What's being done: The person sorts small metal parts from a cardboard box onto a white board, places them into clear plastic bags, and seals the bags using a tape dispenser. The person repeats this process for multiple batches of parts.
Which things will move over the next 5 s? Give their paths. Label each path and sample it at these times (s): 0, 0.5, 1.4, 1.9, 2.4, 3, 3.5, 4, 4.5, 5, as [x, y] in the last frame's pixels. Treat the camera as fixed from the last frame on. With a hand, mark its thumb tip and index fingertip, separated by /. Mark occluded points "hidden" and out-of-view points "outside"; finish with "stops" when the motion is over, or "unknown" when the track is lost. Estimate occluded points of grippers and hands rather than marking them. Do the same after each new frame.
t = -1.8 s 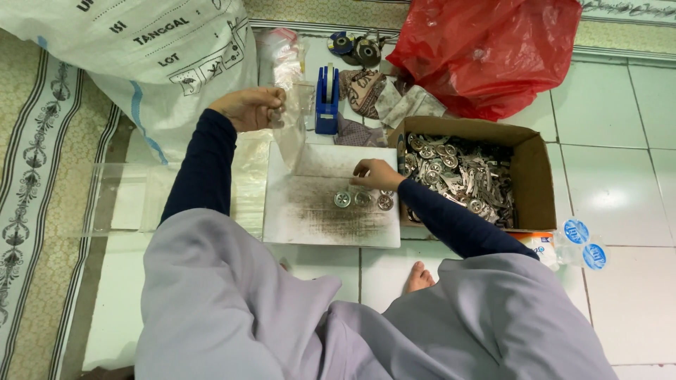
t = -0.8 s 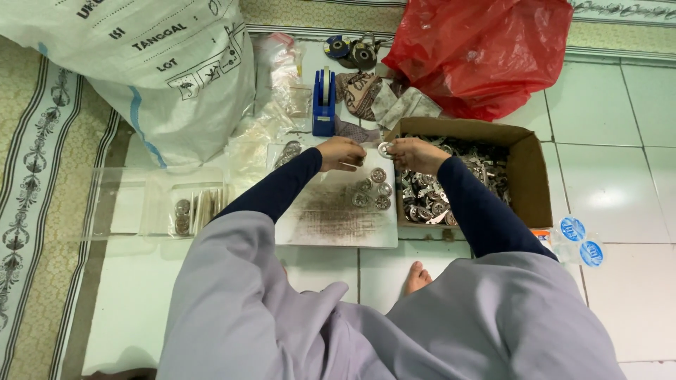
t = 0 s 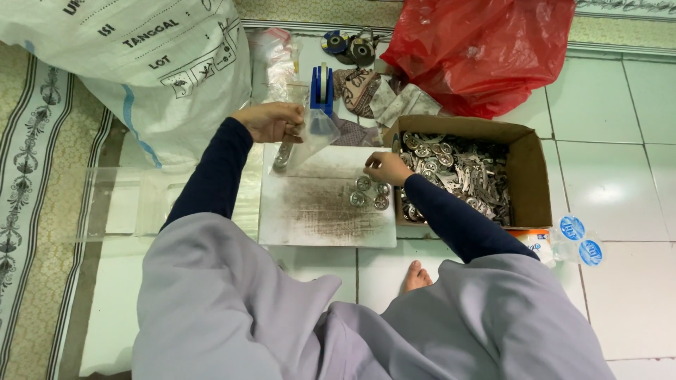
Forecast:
clear plastic bag: [304, 140] [323, 162] [332, 167] [285, 134] [324, 172] [335, 174] [305, 147] [333, 177] [338, 180] [316, 169]
round silver metal part: [363, 183] [366, 181] [352, 165] hidden hidden hidden hidden hidden hidden hidden
round silver metal part: [357, 198] [357, 198] [357, 198] [359, 199] [376, 187] [353, 174] hidden hidden hidden hidden
left hand: [305, 123]/[303, 120] [348, 143]/[349, 140] [354, 150]/[355, 146] [279, 114]/[280, 110] [360, 157]/[361, 153] [365, 159]/[366, 157] [309, 130]/[311, 128] [364, 156]/[363, 151] [369, 166]/[369, 162] [344, 145]/[345, 141]
right hand: [363, 168]/[367, 164] [368, 182]/[367, 173] [379, 145]/[379, 147] [362, 203]/[360, 189] [376, 187]/[378, 182] [376, 152]/[375, 158] [381, 171]/[379, 160] [385, 172]/[384, 169] stops

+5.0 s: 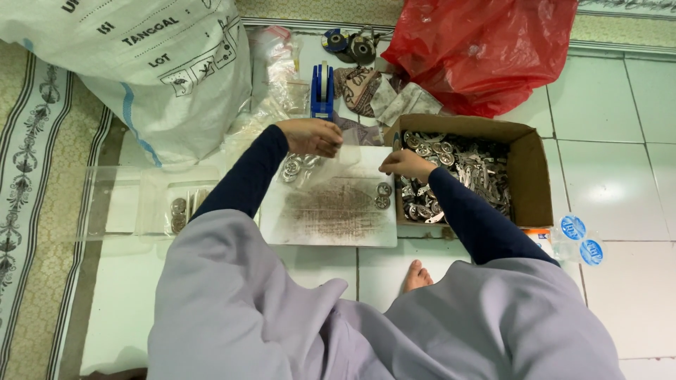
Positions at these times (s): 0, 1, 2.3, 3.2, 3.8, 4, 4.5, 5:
clear plastic bag: [314, 166] [333, 175] [319, 155] [340, 169] [342, 164] [342, 161] [381, 119] [402, 96]
round silver metal part: [382, 202] [382, 202] [382, 202] [404, 163] [380, 148] [365, 154] hidden hidden
left hand: [343, 142]/[344, 137] [379, 165]/[378, 162] [328, 135]/[332, 130] [376, 152]/[375, 148] [375, 144]/[374, 139] [373, 136]/[372, 132] [367, 100]/[360, 97] [367, 122]/[368, 97]
right hand: [378, 168]/[381, 168] [382, 200]/[380, 180] [375, 161]/[377, 158] [407, 161]/[407, 161] [384, 151]/[386, 142] [388, 148]/[389, 142] [360, 176]/[369, 141] [385, 129]/[379, 136]

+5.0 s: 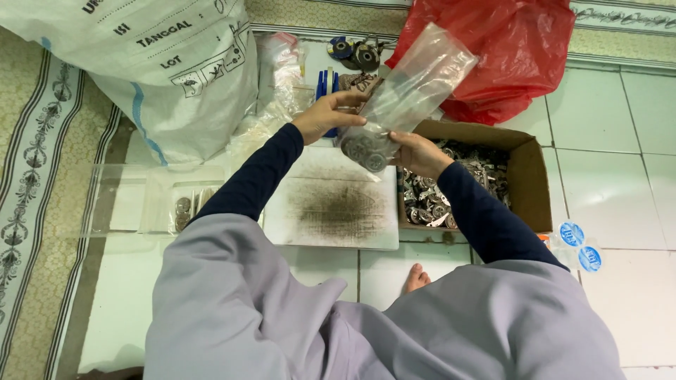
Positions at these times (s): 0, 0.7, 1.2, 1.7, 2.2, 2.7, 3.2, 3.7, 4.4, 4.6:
clear plastic bag: [405, 100] [382, 119] [376, 136] [376, 131] [376, 123] [367, 128] [365, 136] [357, 186] [348, 190] [347, 195]
left hand: [370, 125]/[372, 101] [366, 146]/[367, 144] [370, 137]/[363, 140] [372, 134]/[363, 134] [362, 132]/[364, 129] [360, 136]/[360, 132] [366, 121]/[368, 118] [360, 137]/[361, 134] [349, 145]/[350, 136] [343, 143]/[345, 137]
right hand: [387, 132]/[381, 140] [381, 140]/[376, 134] [381, 141]/[376, 142] [387, 136]/[381, 132] [379, 146]/[371, 142] [377, 152]/[370, 145] [374, 146]/[371, 135] [353, 188]/[345, 186] [368, 158]/[371, 151] [371, 157]/[371, 153]

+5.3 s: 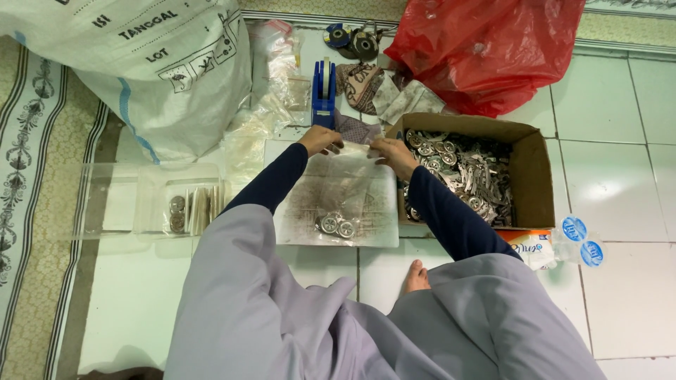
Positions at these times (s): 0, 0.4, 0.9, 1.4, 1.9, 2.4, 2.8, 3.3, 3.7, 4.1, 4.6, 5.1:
left hand: [342, 140]/[343, 145] [343, 150]/[339, 137] [345, 145]/[341, 140] [343, 148]/[342, 140] [337, 149]/[342, 149] [341, 152]/[343, 142] [339, 154]/[341, 150] [336, 157]/[337, 151] [338, 157]/[339, 150] [335, 159]/[339, 155] [336, 159]/[337, 149] [341, 162]/[337, 157]
right hand: [370, 145]/[367, 146] [365, 149]/[369, 139] [371, 141]/[371, 135] [364, 151]/[366, 146] [368, 153]/[363, 150] [368, 156]/[366, 145] [364, 158]/[361, 153] [367, 161]/[360, 155] [365, 160]/[363, 155] [366, 159]/[360, 158] [363, 163]/[363, 155] [363, 166]/[359, 162]

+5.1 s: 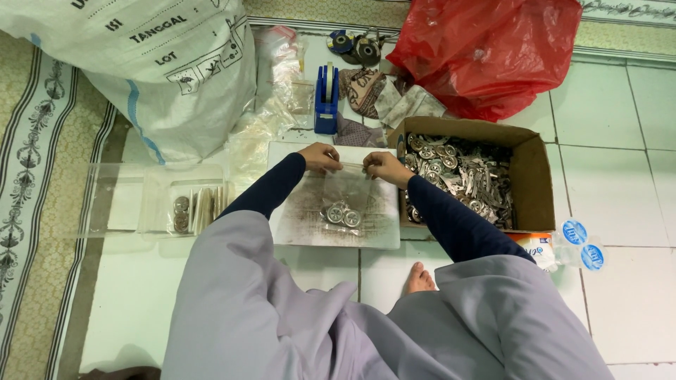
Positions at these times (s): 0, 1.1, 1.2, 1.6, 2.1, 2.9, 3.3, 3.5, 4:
right hand: [366, 171]/[362, 167] [364, 176]/[362, 172] [360, 174]/[360, 174] [360, 176]/[359, 173] [357, 175]/[357, 174] [353, 180]/[356, 176] [357, 179]/[357, 175] [355, 176]/[355, 173] [355, 168]/[357, 165]

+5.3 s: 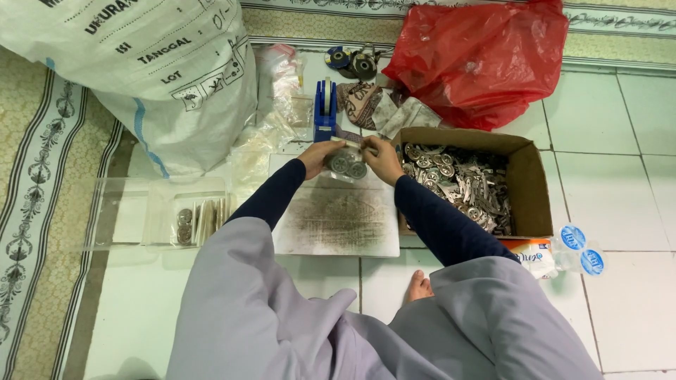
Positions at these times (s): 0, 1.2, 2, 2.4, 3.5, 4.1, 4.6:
clear plastic bag: [348, 160] [342, 159] [281, 142] [282, 144] [297, 143] stops
left hand: [349, 141]/[347, 143] [343, 146]/[338, 146] [271, 127]/[268, 131] [272, 128]/[269, 134] [288, 127]/[286, 131] stops
right hand: [365, 150]/[360, 147] [351, 148]/[353, 141] [339, 129]/[343, 129] [328, 130]/[332, 132] [324, 142]/[340, 144] [316, 146]/[328, 139] [333, 161]/[338, 157]

